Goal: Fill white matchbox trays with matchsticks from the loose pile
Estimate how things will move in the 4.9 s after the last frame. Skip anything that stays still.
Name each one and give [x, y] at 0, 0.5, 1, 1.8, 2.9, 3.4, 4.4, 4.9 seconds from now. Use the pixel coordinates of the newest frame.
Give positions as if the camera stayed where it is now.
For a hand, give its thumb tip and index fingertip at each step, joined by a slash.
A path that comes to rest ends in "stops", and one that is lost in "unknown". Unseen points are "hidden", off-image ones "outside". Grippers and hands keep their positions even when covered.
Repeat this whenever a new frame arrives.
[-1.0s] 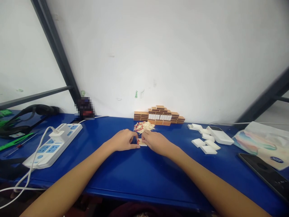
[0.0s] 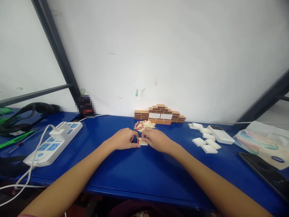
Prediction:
right hand: [143, 139]/[144, 140] [142, 140]/[143, 142] [153, 135]/[153, 136] [147, 137]/[148, 139] [142, 132]/[144, 133] [144, 131]/[146, 131] [141, 140]/[143, 142] [144, 139]/[144, 141]

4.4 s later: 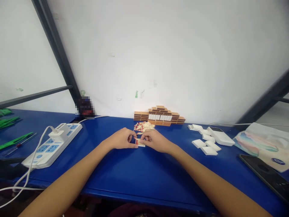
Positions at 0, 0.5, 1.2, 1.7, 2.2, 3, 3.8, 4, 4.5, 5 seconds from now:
right hand: [141, 141]/[143, 144] [144, 141]/[144, 142] [145, 140]/[146, 142] [145, 141]/[145, 142] [144, 142]/[145, 144] [142, 140]/[145, 144] [142, 136]/[146, 143] [142, 136]/[146, 143] [143, 134]/[147, 140] [148, 133]/[150, 133]

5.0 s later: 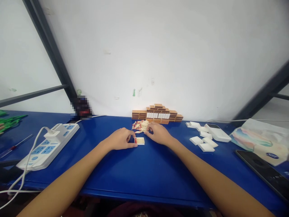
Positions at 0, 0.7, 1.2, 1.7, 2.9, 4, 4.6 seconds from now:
right hand: [146, 132]/[149, 132] [152, 128]/[153, 128] [141, 137]/[144, 139] [141, 138]/[142, 140] [143, 132]/[141, 134] [146, 126]/[147, 128] [140, 138]/[140, 139]

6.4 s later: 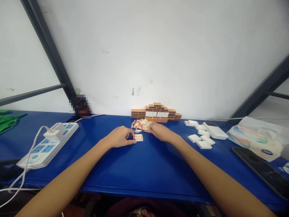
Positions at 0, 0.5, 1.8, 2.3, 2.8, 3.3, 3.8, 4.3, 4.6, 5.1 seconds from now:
right hand: [149, 131]/[150, 133] [149, 130]/[150, 132] [147, 129]/[148, 130] [149, 131]/[151, 133] [140, 137]/[141, 139] [141, 136]/[142, 138] [140, 135]/[142, 136] [141, 131]/[142, 132] [142, 132]/[144, 134] [144, 132]/[146, 134]

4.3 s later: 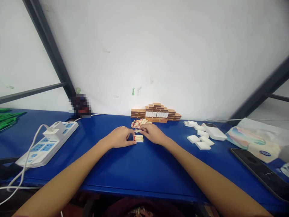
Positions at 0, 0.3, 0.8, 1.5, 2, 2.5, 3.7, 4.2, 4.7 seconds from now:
right hand: [141, 131]/[142, 132] [142, 132]/[144, 134] [144, 132]/[146, 134] [145, 131]/[147, 132] [139, 136]/[141, 137] [140, 136]/[141, 136] [147, 132]/[148, 133] [145, 134]/[148, 135] [145, 130]/[147, 131]

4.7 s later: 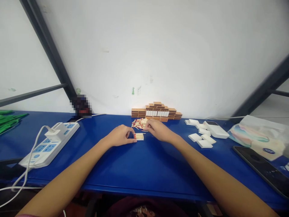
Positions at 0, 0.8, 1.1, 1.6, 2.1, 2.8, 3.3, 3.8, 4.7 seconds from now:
right hand: [145, 129]/[147, 130] [142, 133]/[144, 136] [147, 128]/[150, 130] [146, 131]/[148, 133] [144, 128]/[146, 130] [142, 134]/[143, 136] [142, 133]/[143, 135] [148, 129]/[149, 131] [142, 135]/[143, 136]

